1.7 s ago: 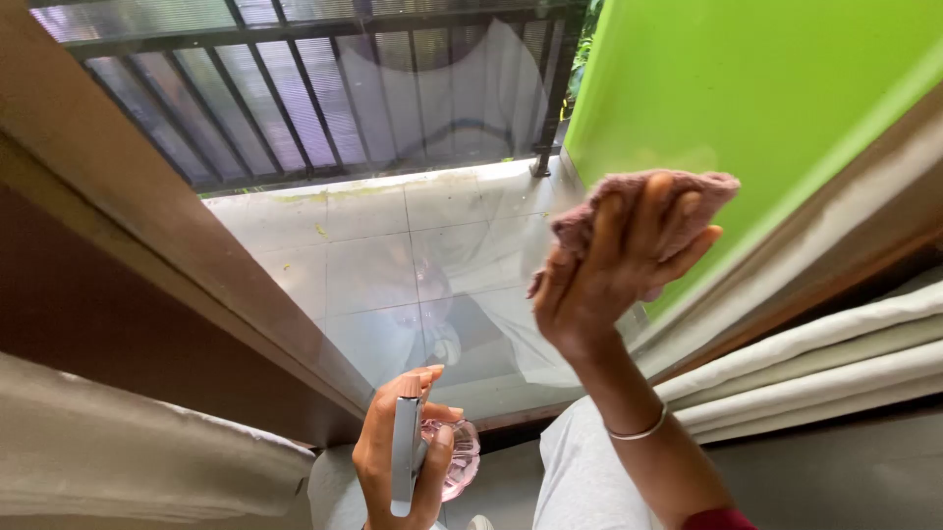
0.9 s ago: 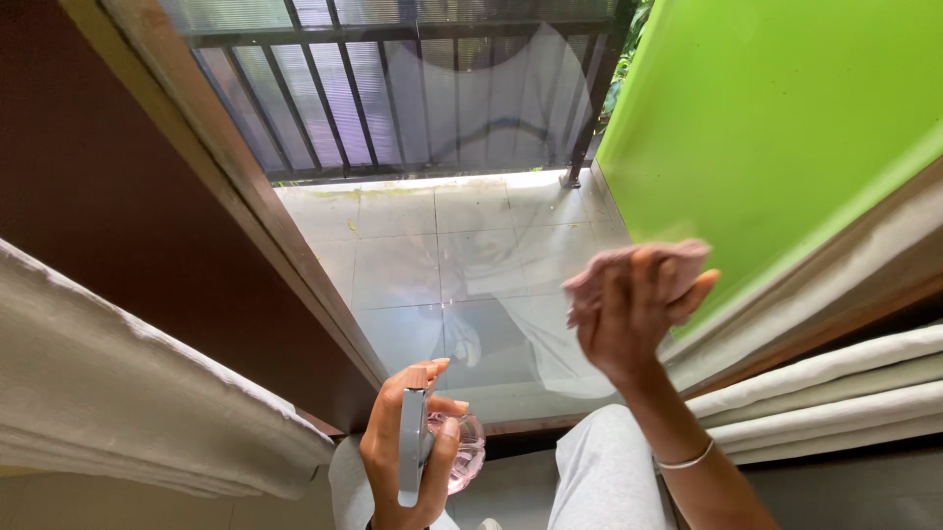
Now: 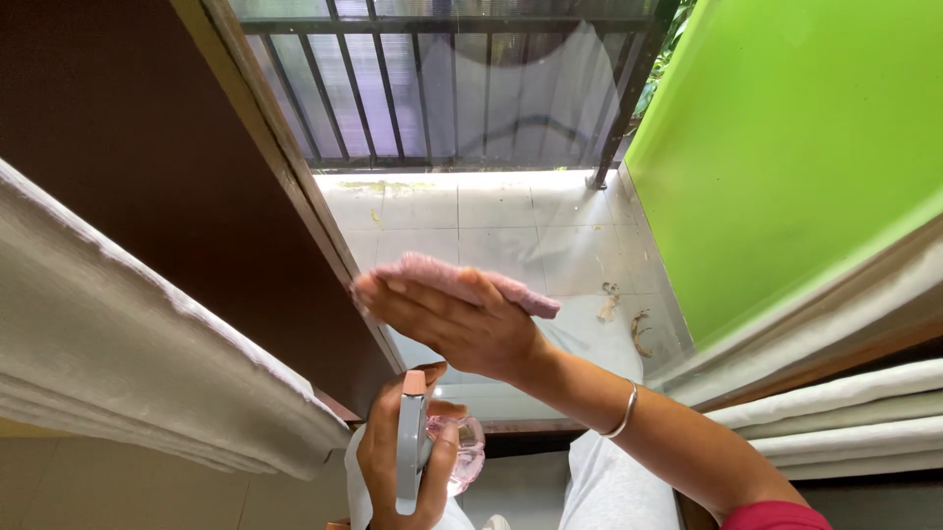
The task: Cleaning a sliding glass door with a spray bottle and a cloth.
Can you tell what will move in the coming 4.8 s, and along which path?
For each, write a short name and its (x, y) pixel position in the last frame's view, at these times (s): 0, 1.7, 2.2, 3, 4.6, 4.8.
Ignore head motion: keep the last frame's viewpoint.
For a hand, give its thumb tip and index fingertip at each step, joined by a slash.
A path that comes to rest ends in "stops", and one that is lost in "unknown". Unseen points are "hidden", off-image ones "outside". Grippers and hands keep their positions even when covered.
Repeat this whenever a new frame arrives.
pink cloth: (460, 281) (650, 304) (689, 280) (903, 237) (658, 202) (793, 195)
pink spray bottle with grey trigger head: (435, 449) (504, 435) (558, 430) (563, 438) (553, 437) (581, 435)
left hand: (450, 435)/(427, 374) (515, 424)/(509, 375) (577, 412)/(567, 363) (578, 418)/(571, 368) (573, 413)/(562, 369) (601, 415)/(594, 367)
right hand: (402, 301)/(355, 292) (577, 328)/(565, 310) (618, 307)/(658, 265) (844, 246)/outside (540, 237)/(540, 207) (667, 235)/(705, 188)

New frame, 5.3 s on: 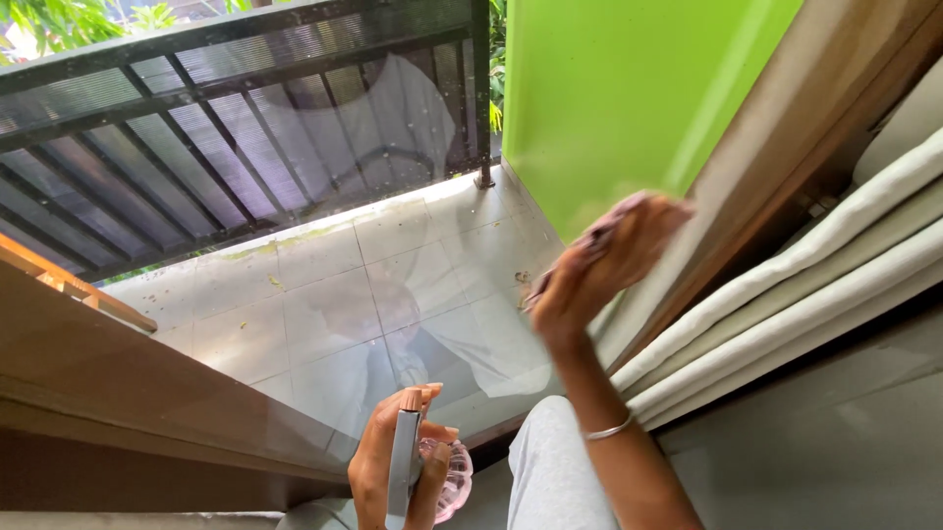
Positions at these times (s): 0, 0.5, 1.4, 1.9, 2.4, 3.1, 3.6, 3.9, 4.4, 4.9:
pink cloth: (604, 236) (642, 153) (692, 129) (814, 142) (606, 246) (587, 257) (444, 322) (481, 334) (452, 326) (418, 345)
pink spray bottle with grey trigger head: (426, 471) (418, 473) (415, 469) (429, 470) (434, 465) (411, 471) (392, 486) (373, 495) (358, 507) (352, 513)
left hand: (444, 445)/(425, 392) (432, 451)/(415, 415) (426, 461)/(412, 410) (437, 461)/(425, 409) (447, 450)/(431, 415) (428, 451)/(408, 406) (407, 458)/(387, 412) (391, 465)/(368, 420) (375, 478)/(352, 432) (370, 482)/(349, 438)
right hand: (578, 248)/(638, 204) (578, 213)/(602, 141) (622, 187)/(668, 109) (785, 156)/(870, 96) (578, 263)/(642, 219) (557, 282)/(597, 235) (395, 360)/(389, 334) (427, 362)/(414, 359) (414, 357)/(400, 332) (378, 373)/(360, 355)

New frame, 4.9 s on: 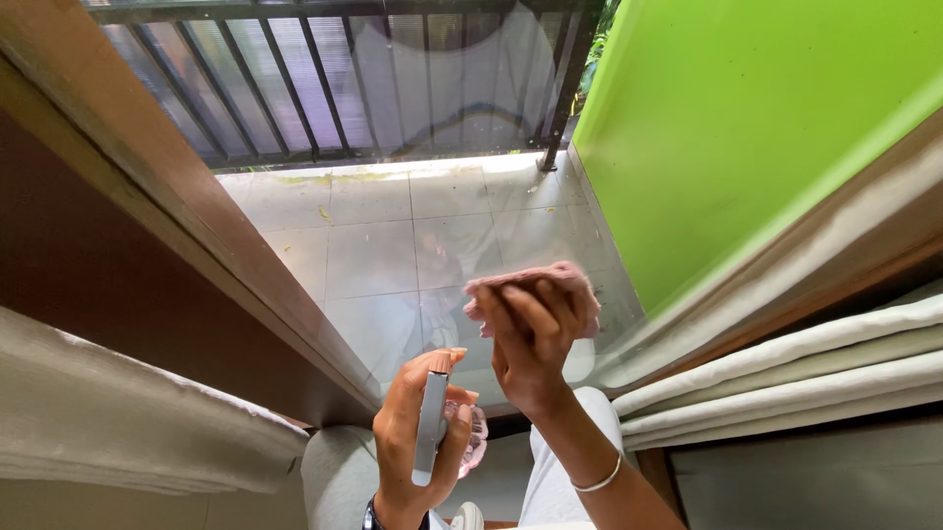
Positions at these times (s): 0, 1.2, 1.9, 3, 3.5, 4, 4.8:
pink cloth: (533, 290) (620, 265) (574, 228) (414, 287) (524, 216) (340, 285) (604, 274)
pink spray bottle with grey trigger head: (445, 431) (445, 435) (421, 434) (367, 445) (350, 451) (329, 460) (396, 443)
left hand: (463, 409)/(454, 361) (463, 412)/(456, 363) (440, 410)/(431, 362) (389, 420)/(370, 374) (369, 430)/(349, 377) (348, 439)/(320, 380) (413, 425)/(401, 373)
right hand: (485, 309)/(476, 286) (599, 301)/(670, 279) (449, 308)/(510, 241) (377, 326)/(348, 306) (435, 276)/(457, 227) (299, 322)/(243, 303) (546, 318)/(577, 276)

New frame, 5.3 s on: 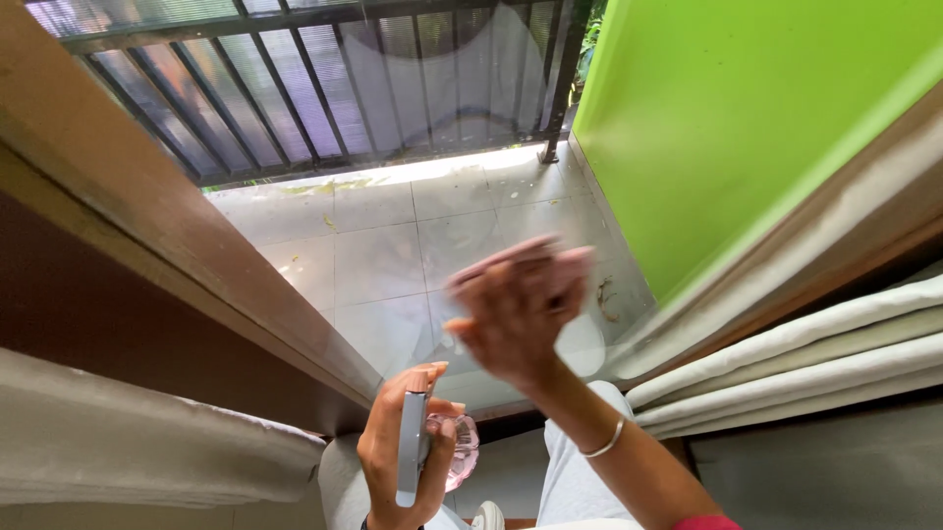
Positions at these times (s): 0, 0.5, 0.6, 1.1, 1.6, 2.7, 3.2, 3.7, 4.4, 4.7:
pink cloth: (523, 271) (734, 175) (773, 171) (554, 284) (824, 143) (888, 168) (649, 268) (889, 161) (834, 261) (783, 238)
pink spray bottle with grey trigger head: (430, 448) (459, 436) (469, 436) (500, 428) (501, 430) (530, 425) (532, 426) (540, 423) (557, 424) (537, 422)
left hand: (451, 423)/(433, 374) (477, 416)/(461, 367) (488, 415)/(472, 366) (524, 402)/(505, 360) (518, 412)/(504, 366) (546, 411)/(534, 369) (547, 410)/(535, 370) (550, 415)/(543, 372) (566, 415)/(560, 373) (550, 411)/(538, 374)
right hand: (459, 325)/(485, 275) (644, 230)/(692, 173) (698, 219)/(762, 165) (497, 331)/(502, 296) (720, 204)/(768, 132) (780, 225)/(847, 166) (599, 298)/(603, 276) (773, 226)/(794, 160) (808, 269)/(883, 248) (698, 279)/(764, 241)

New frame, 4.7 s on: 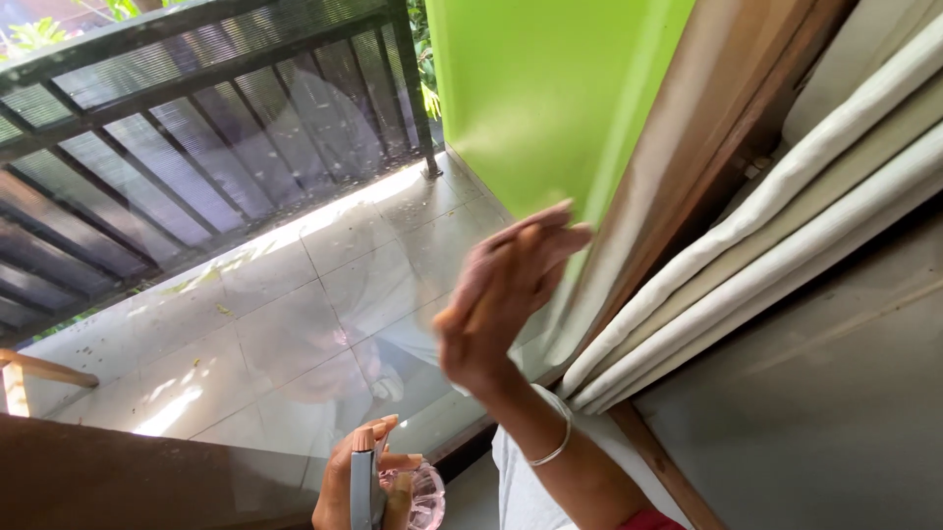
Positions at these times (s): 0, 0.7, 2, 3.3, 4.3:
pink cloth: (519, 250) (532, 255) (298, 403) (285, 364) (30, 483)
pink spray bottle with grey trigger head: (389, 492) (338, 528) outside outside outside
left hand: (402, 473)/(379, 440) (356, 498)/(323, 452) outside/(214, 518) outside outside
right hand: (455, 315)/(508, 256) (500, 293)/(515, 252) (259, 451)/(232, 451) (251, 429)/(245, 381) outside

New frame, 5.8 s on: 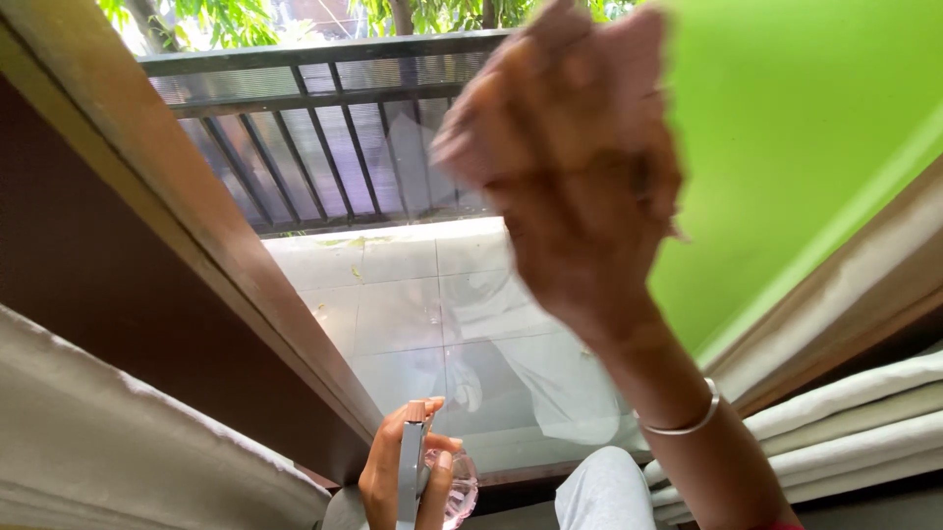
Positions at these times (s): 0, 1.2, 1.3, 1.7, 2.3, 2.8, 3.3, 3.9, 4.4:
pink cloth: (560, 96) (776, 148) (874, 150) (878, 190) (830, 78) outside (738, 237) outside outside
pink spray bottle with grey trigger head: (432, 477) (507, 468) (516, 466) (539, 457) (515, 458) (508, 463) (513, 459) (507, 455) (485, 450)
left hand: (446, 458)/(430, 410) (524, 449)/(508, 412) (532, 450)/(516, 410) (553, 441)/(540, 399) (528, 444)/(519, 408) (521, 455)/(514, 414) (532, 457)/(527, 421) (516, 466)/(511, 403) (501, 455)/(500, 419)
right hand: (503, 159)/(506, 98) (689, 219)/(699, 139) (780, 201)/(850, 120) (808, 229)/outside (722, 160)/(776, 74) (913, 200)/outside (668, 276)/(679, 233) outside outside

